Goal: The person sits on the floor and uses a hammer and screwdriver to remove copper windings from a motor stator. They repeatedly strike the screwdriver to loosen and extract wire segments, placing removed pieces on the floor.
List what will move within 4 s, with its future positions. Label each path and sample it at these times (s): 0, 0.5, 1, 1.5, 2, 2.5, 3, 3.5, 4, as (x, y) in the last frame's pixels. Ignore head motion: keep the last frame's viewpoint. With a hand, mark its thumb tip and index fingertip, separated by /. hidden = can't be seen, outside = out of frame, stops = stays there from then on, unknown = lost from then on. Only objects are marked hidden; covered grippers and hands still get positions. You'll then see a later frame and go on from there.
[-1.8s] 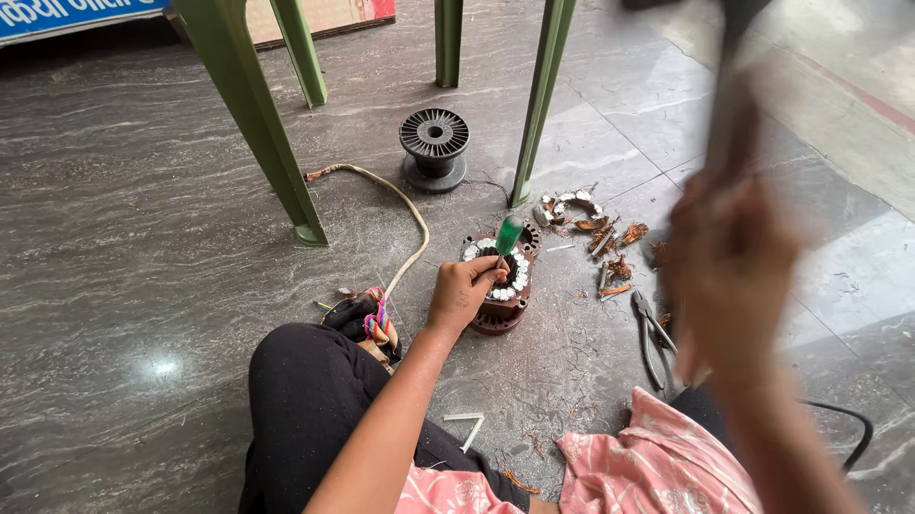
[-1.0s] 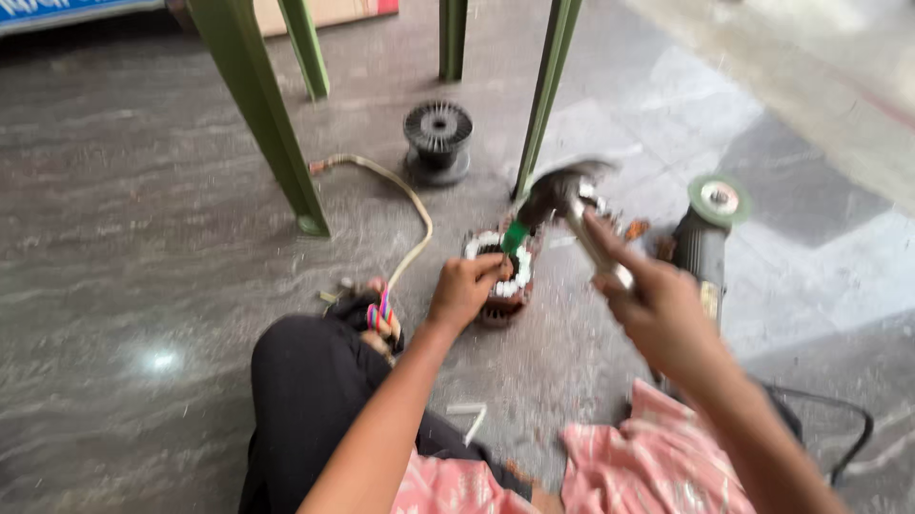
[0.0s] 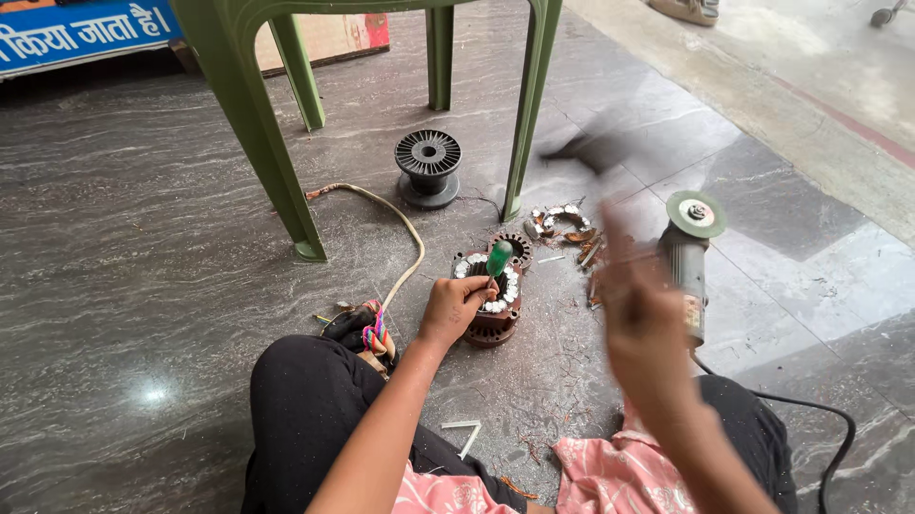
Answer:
steel claw hammer: (618, 207) (762, 135) (589, 220) (570, 273) (539, 284) (649, 182) (602, 199) (607, 269) (527, 294)
green-handled screwdriver: (496, 263) (494, 265) (489, 269) (486, 270) (485, 271) (491, 275) (490, 278) (489, 281) (490, 288)
right hand: (579, 286)/(580, 216) (715, 242)/(776, 161) (598, 287)/(609, 216) (577, 322)/(583, 257) (542, 327)/(543, 256) (592, 277)/(608, 189) (616, 285)/(631, 197) (607, 320)/(615, 259) (548, 331)/(538, 268)

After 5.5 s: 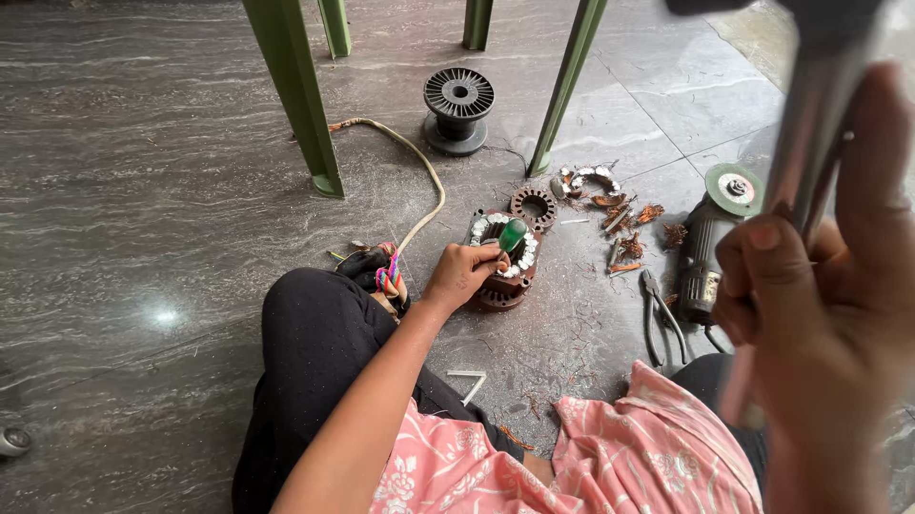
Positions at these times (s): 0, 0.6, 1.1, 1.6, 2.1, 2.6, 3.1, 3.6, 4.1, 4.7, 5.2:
steel claw hammer: (808, 143) (868, 123) (678, 176) (612, 220) (554, 253) (619, 225) (837, 183) (696, 219) (594, 222) (642, 232) (568, 246)
left hand: (503, 265)/(505, 257) (501, 266)/(504, 259) (503, 265)/(506, 255) (502, 262)/(504, 253) (500, 256)/(498, 243) (479, 284)/(490, 243) (480, 282)/(476, 223) (477, 281)/(476, 223) (477, 277)/(478, 221) stops
right hand: (742, 259)/(790, 189) (801, 225)/(798, 194) (673, 258)/(702, 175) (628, 292)/(636, 227) (575, 294)/(572, 228) (621, 286)/(639, 216) (686, 292)/(769, 199) (684, 302)/(696, 249) (607, 301)/(614, 228) (640, 290)/(654, 211) (586, 298)/(582, 225)

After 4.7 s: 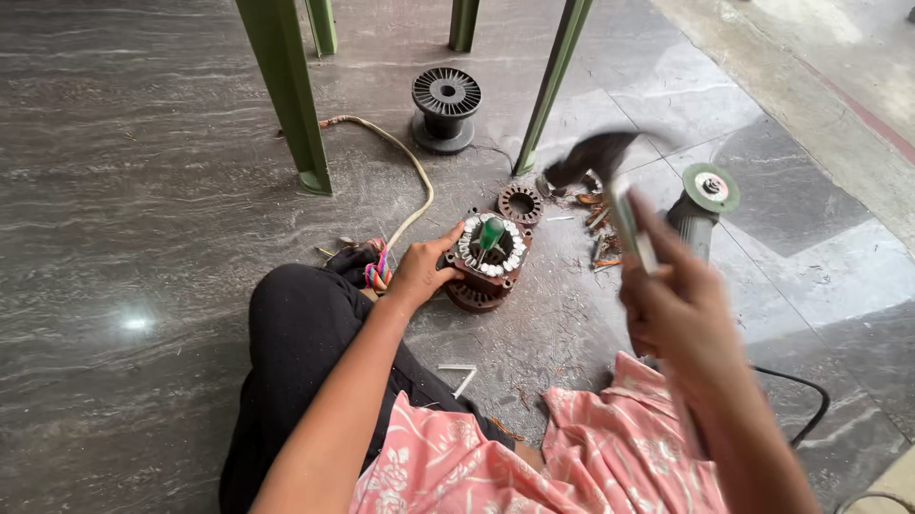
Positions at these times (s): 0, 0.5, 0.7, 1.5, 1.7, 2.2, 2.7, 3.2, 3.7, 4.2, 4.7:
steel claw hammer: (626, 221) (555, 238) (673, 153) (540, 260) (484, 290) (533, 300) (671, 259) (582, 333) (581, 329) (586, 332) (562, 294)
green-handled screwdriver: (489, 236) (489, 236) (489, 236) (489, 236) (498, 237) (525, 186) (533, 195) (530, 204) (471, 139) (495, 182) (480, 181)
square motor stator with white slot insulation: (489, 250) (490, 252) (489, 252) (488, 254) (495, 252) (489, 242) (500, 248) (497, 256) (496, 245) (492, 284) (492, 279)
left hand: (460, 274)/(462, 219) (457, 271)/(461, 216) (459, 275)/(464, 221) (457, 276)/(466, 224) (462, 272)/(466, 238) (471, 274)/(475, 224) (488, 283)/(488, 232) (521, 287)/(496, 266) (506, 232)/(473, 251) (513, 264)/(484, 281) (509, 252)/(482, 274)
right hand: (625, 278)/(637, 202) (572, 288)/(568, 217) (661, 255)/(690, 163) (543, 287)/(551, 234) (509, 323)/(497, 269) (552, 325)/(552, 270) (660, 290)/(683, 244) (572, 342)/(592, 314) (563, 343)/(591, 314) (573, 349)/(597, 314) (550, 289)/(551, 284)

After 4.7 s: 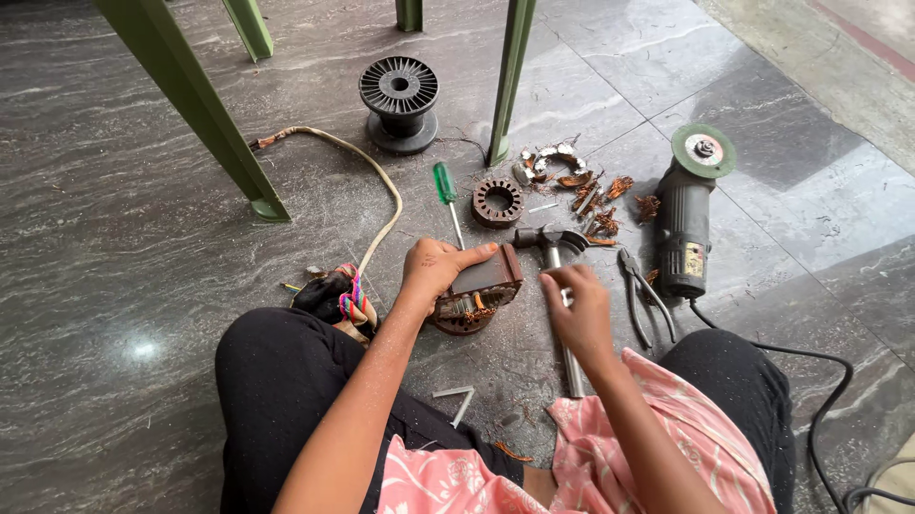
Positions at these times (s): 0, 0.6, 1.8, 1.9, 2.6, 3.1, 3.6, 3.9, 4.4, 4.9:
green-handled screwdriver: (445, 186) (425, 190) (424, 191) (423, 191) (422, 191) (422, 191) (423, 191) (423, 191) (430, 180) (440, 146)
square motor stator with white slot insulation: (479, 280) (475, 272) (475, 273) (475, 272) (472, 274) (472, 272) (473, 268) (479, 268) (478, 261) (486, 223)
metal pliers: (639, 286) (639, 286) (639, 286) (639, 286) (626, 275) (617, 282) (613, 284) (612, 281) (487, 321) (522, 285)
left hand: (492, 250)/(467, 276) (486, 240)/(467, 266) (483, 243)/(463, 271) (483, 242)/(463, 271) (481, 243)/(461, 268) (477, 239)/(443, 223) (449, 225)/(446, 241) (450, 225)/(447, 241) (452, 217)/(449, 232) (463, 180)/(461, 196)
right hand: (541, 282)/(542, 275) (472, 304)/(487, 311) (485, 292)/(473, 308) (484, 293)/(472, 305) (597, 294)/(626, 270) (604, 294)/(635, 273) (594, 297)/(628, 274) (599, 299)/(605, 285) (485, 323)/(478, 315) (515, 313)/(517, 296)

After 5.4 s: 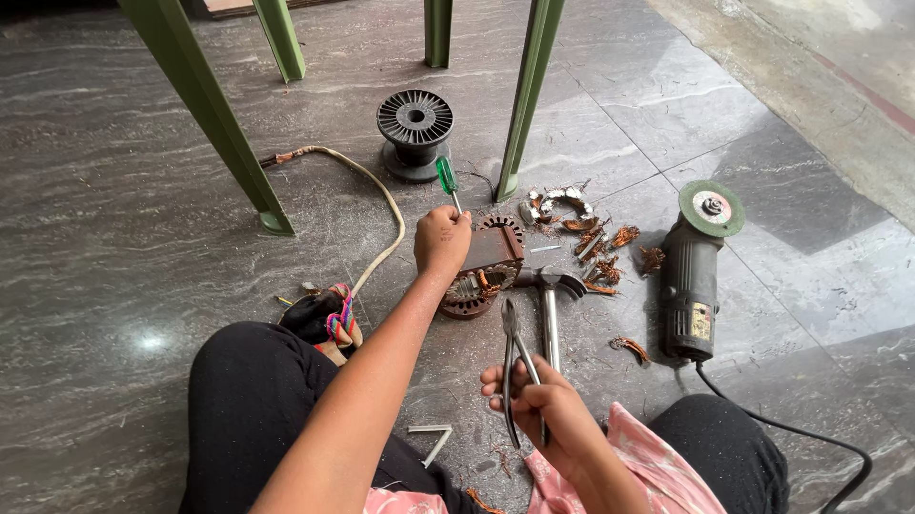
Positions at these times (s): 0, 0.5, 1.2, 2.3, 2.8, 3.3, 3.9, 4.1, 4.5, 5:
green-handled screwdriver: (446, 178) (445, 180) (444, 180) (443, 180) (454, 179) (468, 183) (488, 191) (490, 191) (493, 191) (494, 197)
square motor stator with white slot insulation: (483, 256) (480, 257) (478, 259) (478, 259) (482, 260) (488, 266) (502, 277) (500, 277) (505, 278) (505, 286)
metal pliers: (515, 347) (495, 345) (493, 341) (491, 338) (490, 333) (494, 338) (516, 347) (505, 358) (572, 381) (603, 342)
left hand: (467, 214)/(462, 229) (464, 214)/(460, 228) (462, 214)/(460, 230) (462, 215)/(458, 230) (468, 216)/(461, 228) (479, 222)/(475, 232) (498, 228)/(490, 237) (498, 229)/(492, 240) (501, 230)/(495, 240) (509, 239)/(491, 266)
right hand: (519, 402)/(507, 367) (520, 383)/(478, 339) (527, 371)/(474, 337) (500, 329)/(477, 343) (481, 347)/(479, 362) (483, 365)/(481, 366) (522, 391)/(527, 365) (493, 387)/(488, 375) (561, 400)/(578, 375) (564, 338)/(576, 330)

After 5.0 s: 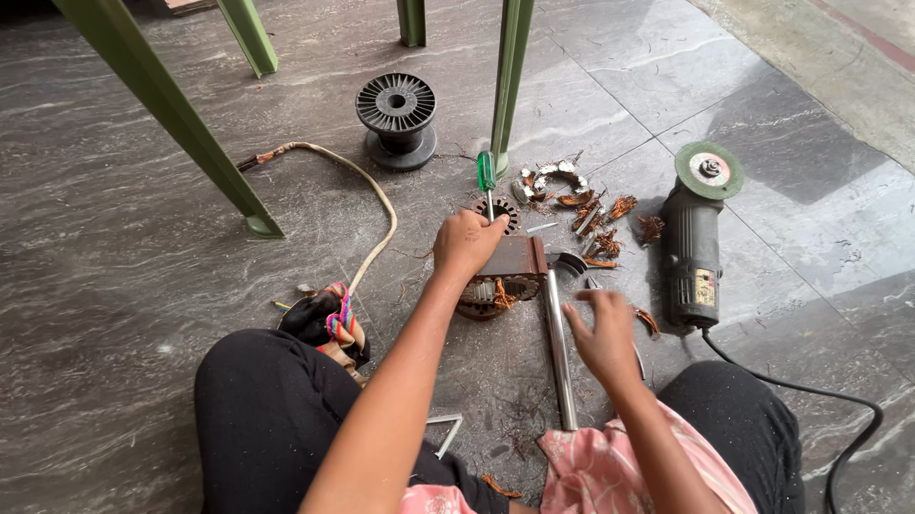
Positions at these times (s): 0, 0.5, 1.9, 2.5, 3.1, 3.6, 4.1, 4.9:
green-handled screwdriver: (486, 176) (426, 183) (337, 151) (505, 185) (520, 230) (505, 259) (492, 230) (479, 225)
square motor stator with white slot insulation: (505, 266) (480, 273) (419, 243) (488, 225) (488, 238) (481, 252) stops
small round slotted stator ring: (497, 217) (497, 217) (482, 278) (490, 300) stops
left hand: (505, 218)/(489, 247) (472, 233)/(464, 260) (381, 195)/(390, 202) (501, 216)/(493, 223) (509, 244)/(498, 250) (506, 269)/(496, 272) (488, 296)/(487, 252) (488, 291)/(487, 255)
right hand: (568, 313)/(579, 303) (577, 270)/(528, 284) (495, 310)/(482, 286) (535, 239)/(519, 242) (533, 264)/(520, 252) (529, 279)/(521, 261) (725, 131)/(623, 90) (524, 294)/(538, 279)

